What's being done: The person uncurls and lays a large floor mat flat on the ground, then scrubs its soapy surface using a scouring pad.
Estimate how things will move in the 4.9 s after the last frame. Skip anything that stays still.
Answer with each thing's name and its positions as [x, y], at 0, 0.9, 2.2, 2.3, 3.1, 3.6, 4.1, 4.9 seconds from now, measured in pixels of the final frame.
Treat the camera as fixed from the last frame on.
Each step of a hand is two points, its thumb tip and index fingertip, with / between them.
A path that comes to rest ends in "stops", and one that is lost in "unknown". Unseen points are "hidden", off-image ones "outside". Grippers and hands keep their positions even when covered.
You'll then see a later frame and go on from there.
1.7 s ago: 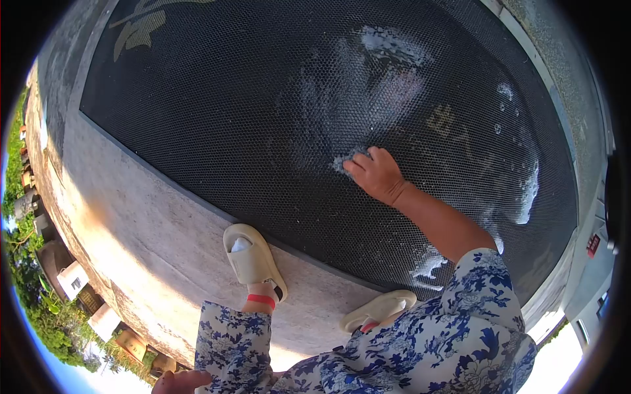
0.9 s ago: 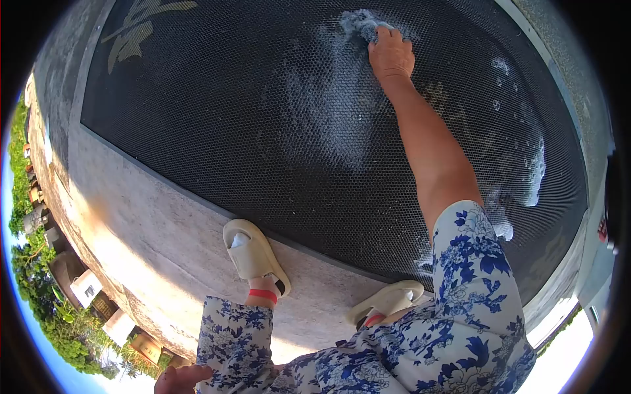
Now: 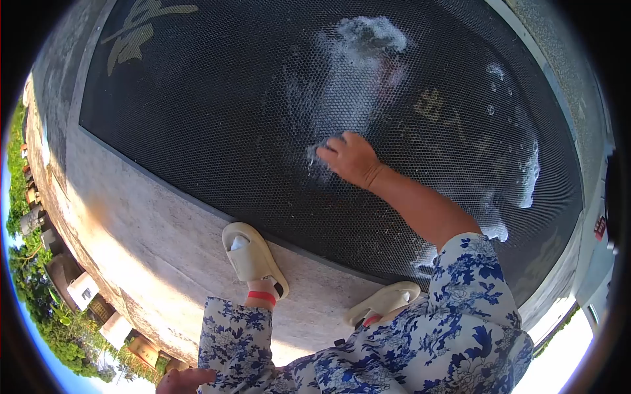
steel wool scouring pad: [321, 151] [338, 47] [433, 117] [395, 180] [435, 135] [495, 213] [498, 193] [427, 113]
left hand: outside/[170, 367] outside/[176, 368] outside/[224, 391] outside outside/[241, 363] outside/[271, 344] outside/[203, 376] outside/[196, 374]
right hand: [330, 157]/[320, 152] [334, 59]/[323, 48] [427, 128]/[430, 119] [391, 196]/[390, 188] [432, 148]/[438, 133] [486, 216]/[494, 210] [493, 197]/[501, 188] [418, 126]/[421, 114]

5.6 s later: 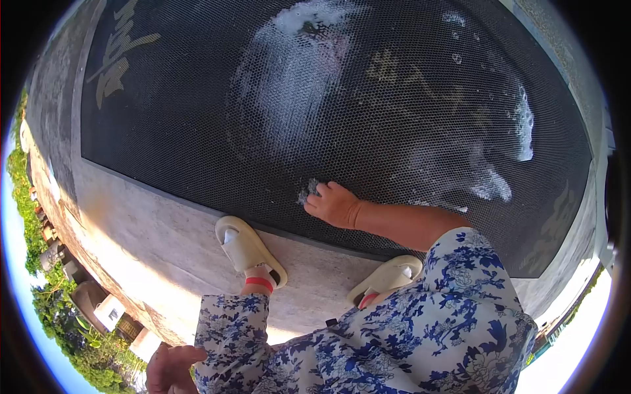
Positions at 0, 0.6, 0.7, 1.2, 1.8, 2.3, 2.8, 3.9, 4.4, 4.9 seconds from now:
steel wool scouring pad: [310, 193] [319, 216] [302, 170] [303, 210] [287, 160] [299, 184] [291, 138] [348, 3] [326, 8] [263, 164]
left hand: [175, 389]/[157, 342] outside/[149, 350] outside/[154, 349] [171, 393]/[151, 349] outside/[158, 357] outside/[152, 349] [166, 393]/[153, 344] [210, 265]/[205, 229] [159, 347]/[150, 314] [151, 372]/[146, 333]
right hand: [316, 207]/[311, 205] [327, 214]/[321, 214] [309, 176]/[300, 176] [307, 212]/[302, 213] [296, 164]/[286, 164] [309, 193]/[304, 194] [295, 148]/[287, 146] [339, 12]/[348, 5] [308, 23]/[303, 10] [274, 167]/[264, 171]

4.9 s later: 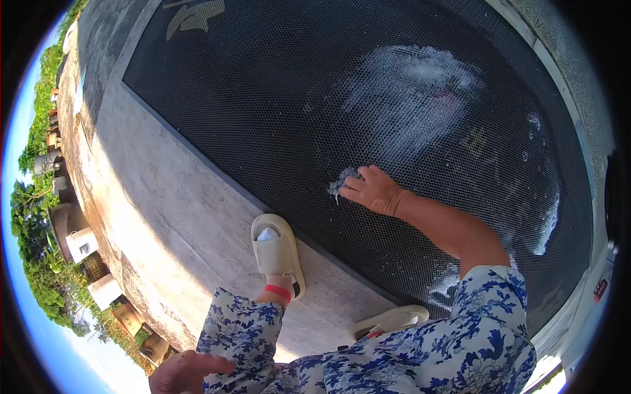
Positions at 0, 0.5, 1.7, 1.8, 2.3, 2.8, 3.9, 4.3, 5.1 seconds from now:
steel wool scouring pad: [345, 182] [371, 217] [408, 223] [448, 155] [427, 184] [402, 214] [360, 154] [477, 114] [428, 263]
left hand: outside/[185, 345] outside/[190, 363] outside outside/[257, 392] outside/[285, 366] unknown
right hand: [354, 190]/[344, 190] [376, 228]/[368, 226] [412, 233]/[407, 232] [448, 167]/[447, 154] [426, 196]/[425, 190] [402, 227]/[399, 222] [359, 173]/[356, 169] [470, 119]/[480, 111] [423, 270]/[431, 259]

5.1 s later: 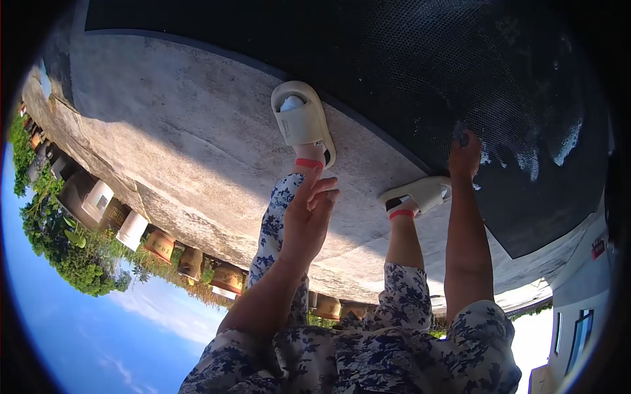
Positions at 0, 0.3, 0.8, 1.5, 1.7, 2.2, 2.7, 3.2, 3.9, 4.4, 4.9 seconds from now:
steel wool scouring pad: [461, 135] [488, 251] [454, 266] [359, 292] [361, 240] [451, 51] outside hidden outside outside outside
left hand: [327, 195]/[317, 169] [228, 209]/[210, 187] [166, 291]/[156, 283] [83, 189]/[78, 176] [70, 182]/[69, 172] outside outside unknown
right hand: [456, 141]/[464, 132] [483, 253]/[492, 248] [452, 264]/[465, 257] [361, 289]/[367, 291] [359, 234]/[374, 235] [440, 42]/[460, 57] outside unknown

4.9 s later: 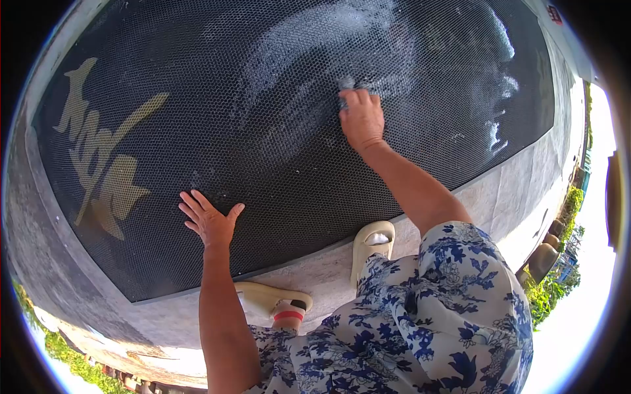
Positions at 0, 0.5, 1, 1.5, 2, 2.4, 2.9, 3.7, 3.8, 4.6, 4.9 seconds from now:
steel wool scouring pad: [350, 91] [421, 101] [452, 129] [405, 124] [272, 174] [259, 98] [214, 34] [192, 156] [162, 114] [152, 164] [186, 56]
right hand: [344, 109]/[343, 92] [414, 114]/[421, 101] [446, 138]/[452, 129] [401, 134]/[405, 120] [284, 191]/[275, 192] [265, 117]/[254, 103] [217, 50]/[213, 36] [206, 158]/[193, 158] [176, 116]/[160, 114] [165, 173]/[156, 172] [196, 67]/[184, 56]

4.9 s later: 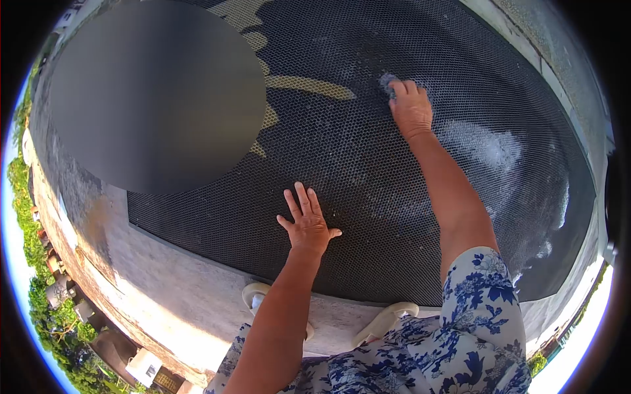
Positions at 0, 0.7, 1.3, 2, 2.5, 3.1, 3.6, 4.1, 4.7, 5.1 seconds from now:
steel wool scouring pad: [393, 86] [471, 146] [464, 182] [366, 241] [339, 237] [380, 203] [408, 89] [490, 142] [455, 167] [369, 249]
right hand: [393, 101]/[393, 85] [455, 152]/[460, 139] [458, 191]/[467, 179] [369, 249]/[360, 249] [349, 246]/[338, 247] [384, 216]/[377, 209] [399, 99]/[402, 86] [483, 141]/[493, 138] [448, 173]/[453, 158] [376, 255]/[368, 252]

